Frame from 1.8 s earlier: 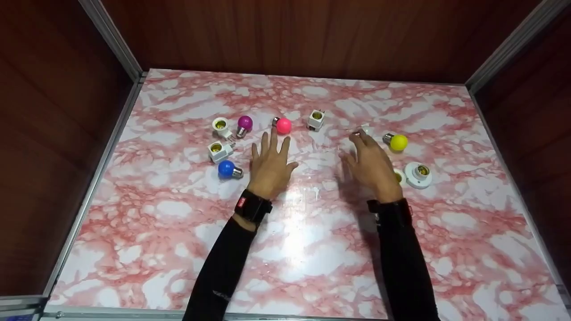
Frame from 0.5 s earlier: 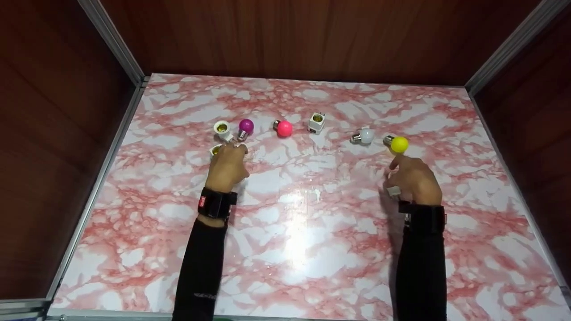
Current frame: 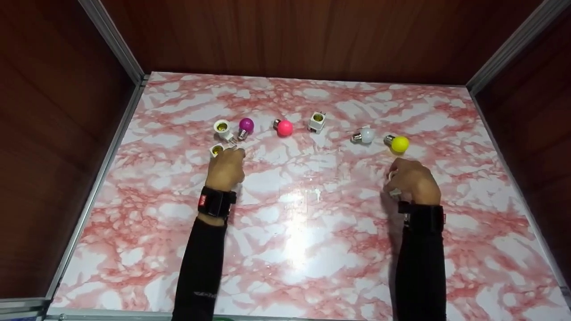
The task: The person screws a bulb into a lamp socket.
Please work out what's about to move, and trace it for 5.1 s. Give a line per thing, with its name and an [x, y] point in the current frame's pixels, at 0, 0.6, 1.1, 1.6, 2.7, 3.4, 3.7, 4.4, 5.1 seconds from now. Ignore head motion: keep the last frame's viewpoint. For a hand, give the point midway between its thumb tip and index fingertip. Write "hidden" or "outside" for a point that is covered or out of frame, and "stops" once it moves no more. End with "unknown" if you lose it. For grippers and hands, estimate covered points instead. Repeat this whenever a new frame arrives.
blue light bulb: hidden hidden [244, 174] [265, 160] [287, 150] [301, 149] [304, 150] [307, 147] [308, 146]
white round plug-in lamp socket: [393, 185] [391, 181] [387, 167] [388, 152] [355, 142] [336, 147] [331, 150] stops
left hand: [243, 165] [242, 168] [252, 168] [271, 155] [298, 149] [311, 148] [315, 149] [317, 141] [315, 142]
right hand: [391, 182] [394, 183] [386, 170] [389, 149] [359, 141] [343, 145] stops

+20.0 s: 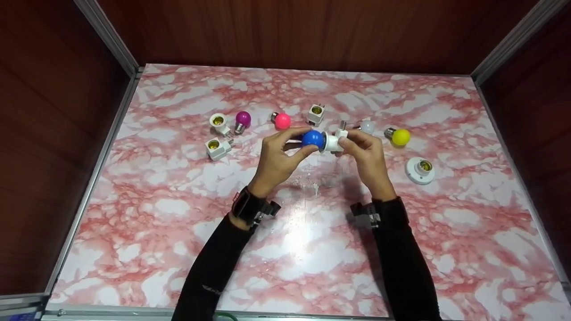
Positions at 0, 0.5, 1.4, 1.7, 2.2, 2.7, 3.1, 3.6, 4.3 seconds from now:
blue light bulb: [313, 141] [309, 137] [317, 141] [321, 143] [324, 144] [340, 151] [353, 156] [363, 164] [370, 165]
white round plug-in lamp socket: [335, 142] [329, 137] [332, 141] [335, 144] [337, 146] [346, 158] [357, 166] [364, 174] [362, 173]
left hand: [319, 137] [314, 131] [320, 136] [322, 138] [322, 139] [307, 141] [279, 139] [248, 134] [226, 141]
right hand: [342, 134] [336, 134] [332, 141] [334, 143] [336, 145] [350, 154] [360, 162] [367, 167] [382, 162]

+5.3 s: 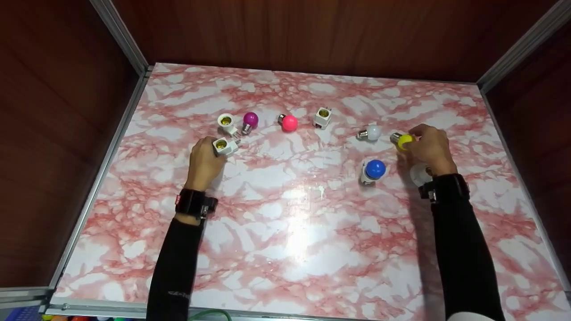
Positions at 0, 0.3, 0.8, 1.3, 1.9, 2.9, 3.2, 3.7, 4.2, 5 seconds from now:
white square lamp socket with red switch: [225, 147] [226, 147] [229, 141] [238, 134] [260, 113] [278, 112] [285, 116] [309, 131] [315, 135] [318, 137]
yellow light bulb: [404, 141] [404, 140] [413, 136] [433, 128] [425, 121] [404, 118] [386, 123] [354, 131] [347, 135] [344, 137]
left hand: [226, 147] [226, 146] [233, 139] [243, 129] [263, 109] [280, 109] [288, 114] [313, 125] [319, 130] [321, 132]
right hand: [410, 136] [411, 137] [419, 131] [438, 122] [432, 116] [412, 116] [395, 120] [364, 129] [355, 133] [351, 135]

